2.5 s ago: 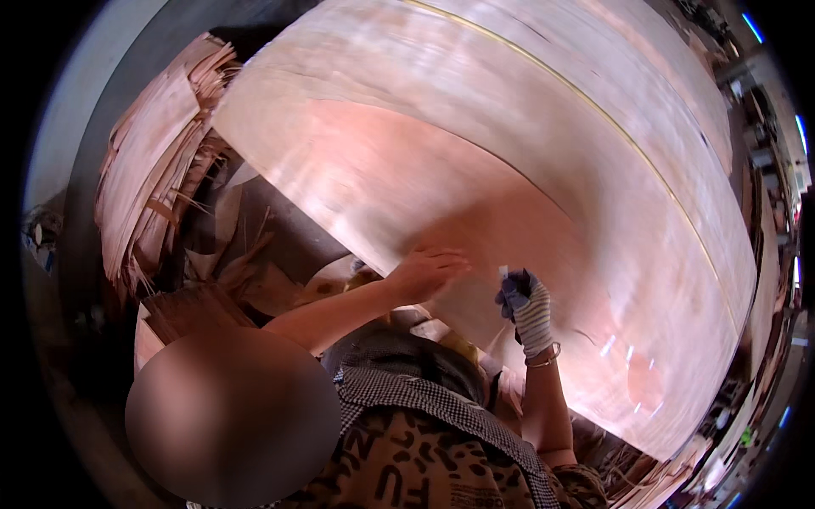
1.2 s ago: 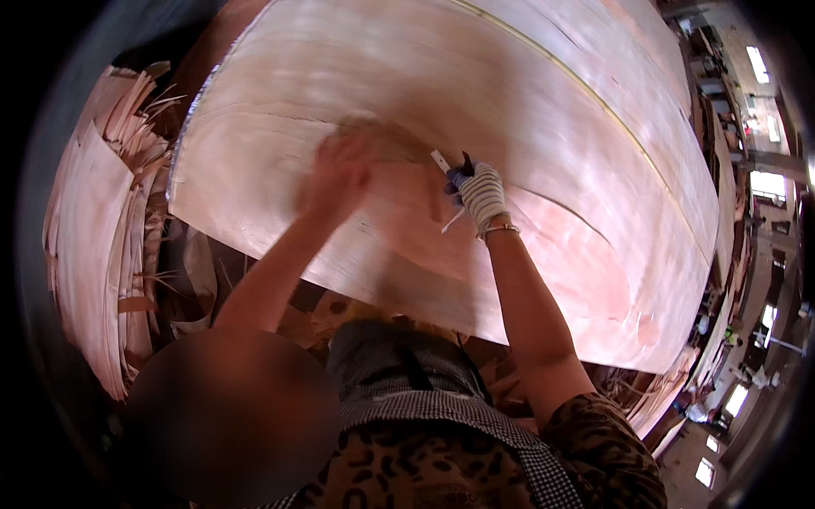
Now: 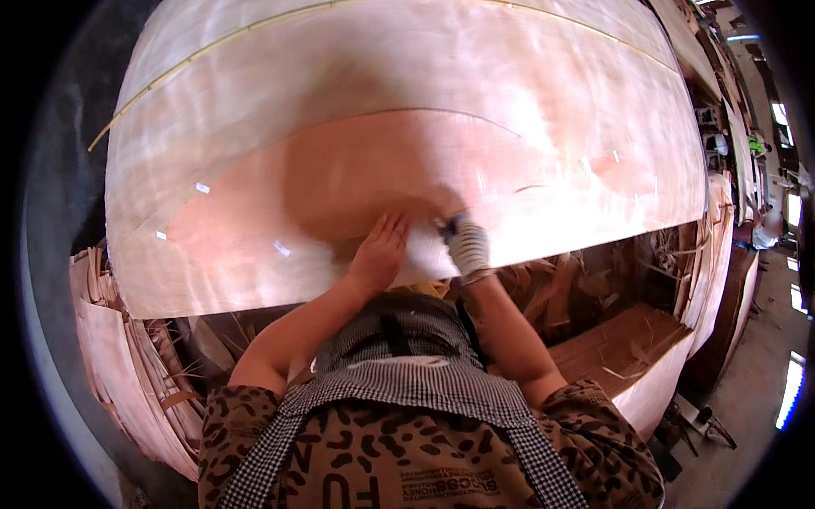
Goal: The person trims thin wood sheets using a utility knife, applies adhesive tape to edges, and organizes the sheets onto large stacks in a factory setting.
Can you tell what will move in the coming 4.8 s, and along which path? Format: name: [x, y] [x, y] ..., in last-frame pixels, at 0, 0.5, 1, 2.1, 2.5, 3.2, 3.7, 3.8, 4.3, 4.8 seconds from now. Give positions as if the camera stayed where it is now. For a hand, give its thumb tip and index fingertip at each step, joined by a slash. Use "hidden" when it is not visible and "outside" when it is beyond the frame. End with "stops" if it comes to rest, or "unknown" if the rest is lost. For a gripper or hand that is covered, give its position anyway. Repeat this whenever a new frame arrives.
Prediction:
utility knife: [444, 228] [452, 130] [467, 276] [183, 304] [151, 202] [141, 218] [122, 189] [119, 153] [145, 153] hidden
long bamboo stick: [414, 1] [414, 1] [414, 1] [414, 1] [414, 1] [414, 1] [414, 1] [414, 1] [149, 31] outside
left hand: [397, 248]/[408, 223] [415, 123]/[417, 101] [266, 334]/[247, 319] [203, 384]/[200, 376] [156, 364]/[157, 357] [100, 251]/[104, 243] [104, 203]/[110, 195] [103, 194]/[109, 187] [100, 148]/[106, 145] [108, 94]/[114, 90]
right hand: [444, 224]/[450, 222] [438, 115]/[448, 102] [457, 270]/[459, 265] [178, 307]/[181, 299] [146, 200]/[149, 196] [137, 219]/[146, 216] [118, 191]/[126, 184] [113, 165]/[121, 148] [148, 142]/[152, 137] [141, 61]/[146, 57]

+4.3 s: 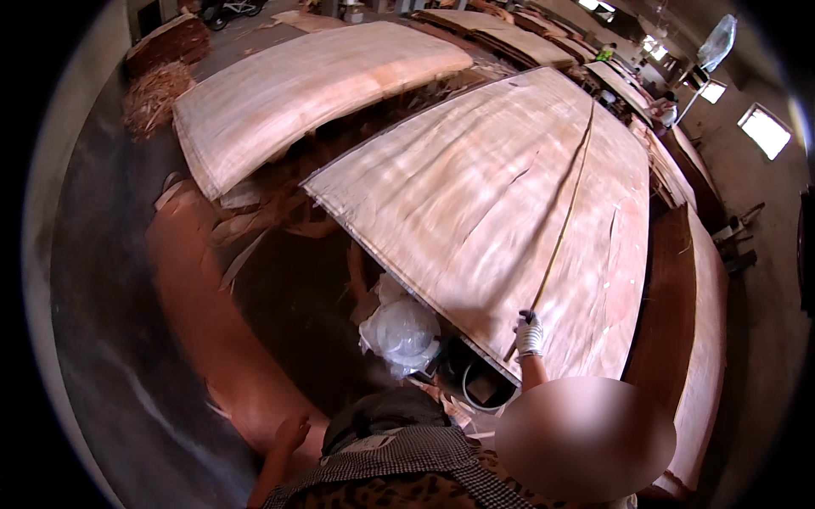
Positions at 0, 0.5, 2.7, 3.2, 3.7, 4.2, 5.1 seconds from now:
utility knife: [520, 331] hidden [196, 310] [202, 291] [171, 261] [162, 215] [268, 188]
long bamboo stick: [572, 204] [542, 237] stops
long orange wood veneer sheet: [210, 331] [210, 331] [217, 305] [211, 294] [191, 243] [184, 208] [280, 85]
left hand: [308, 424]/[307, 416] [257, 348]/[258, 341] unknown
right hand: [519, 319]/[518, 314] [359, 273]/[359, 268] [192, 325]/[195, 324] [195, 313]/[200, 312] [171, 255]/[175, 256] [168, 209]/[169, 208] [264, 186]/[268, 179]

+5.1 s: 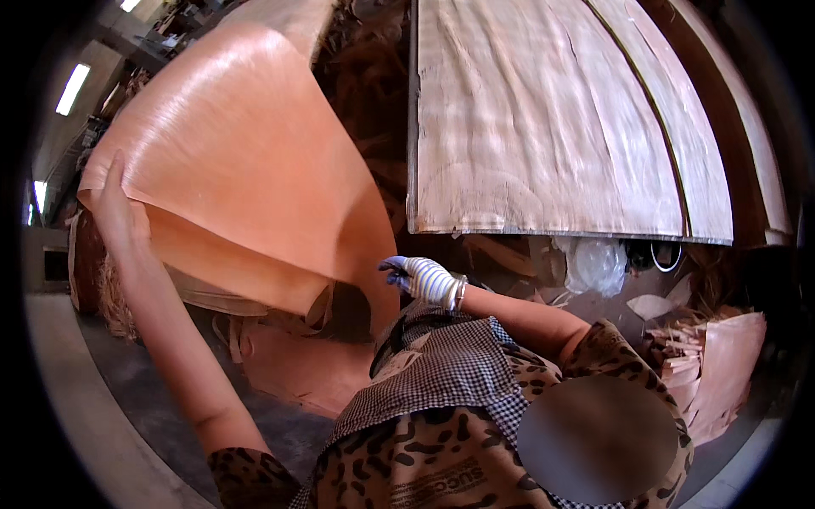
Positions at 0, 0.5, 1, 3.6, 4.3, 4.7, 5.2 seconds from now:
utility knife: [399, 277] [332, 234] [294, 180] hidden hidden [455, 111] [427, 56]
long orange wood veneer sheet: [248, 165] [201, 113] [168, 72] outside outside outside outside
right hand: [393, 282]/[383, 269] [323, 215]/[340, 196] [290, 180]/[293, 165] unknown

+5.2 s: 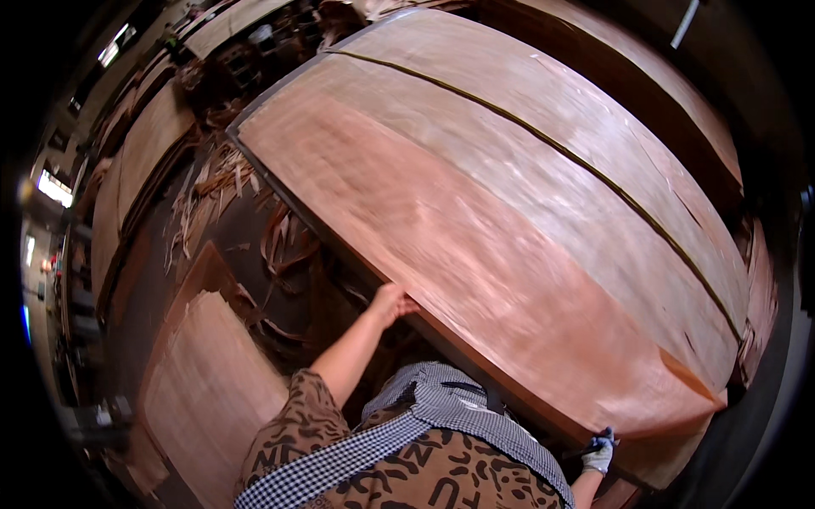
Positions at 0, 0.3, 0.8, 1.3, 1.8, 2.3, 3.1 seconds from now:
utility knife: [587, 449] [603, 447] [590, 424] [580, 437] [559, 444] [558, 439] [563, 439]
long orange wood veneer sheet: [465, 255] [506, 281] [537, 335] [541, 350] [544, 359] stops
left hand: [400, 275]/[406, 279] [408, 280]/[414, 282] [379, 270]/[382, 275] [361, 271]/[364, 276] [360, 276]/[364, 281] [362, 279]/[364, 282] [367, 281]/[367, 284]
right hand: [599, 440]/[609, 427] [599, 442]/[609, 434] [613, 413]/[618, 410] [587, 432]/[583, 431] [571, 439]/[568, 437] stops

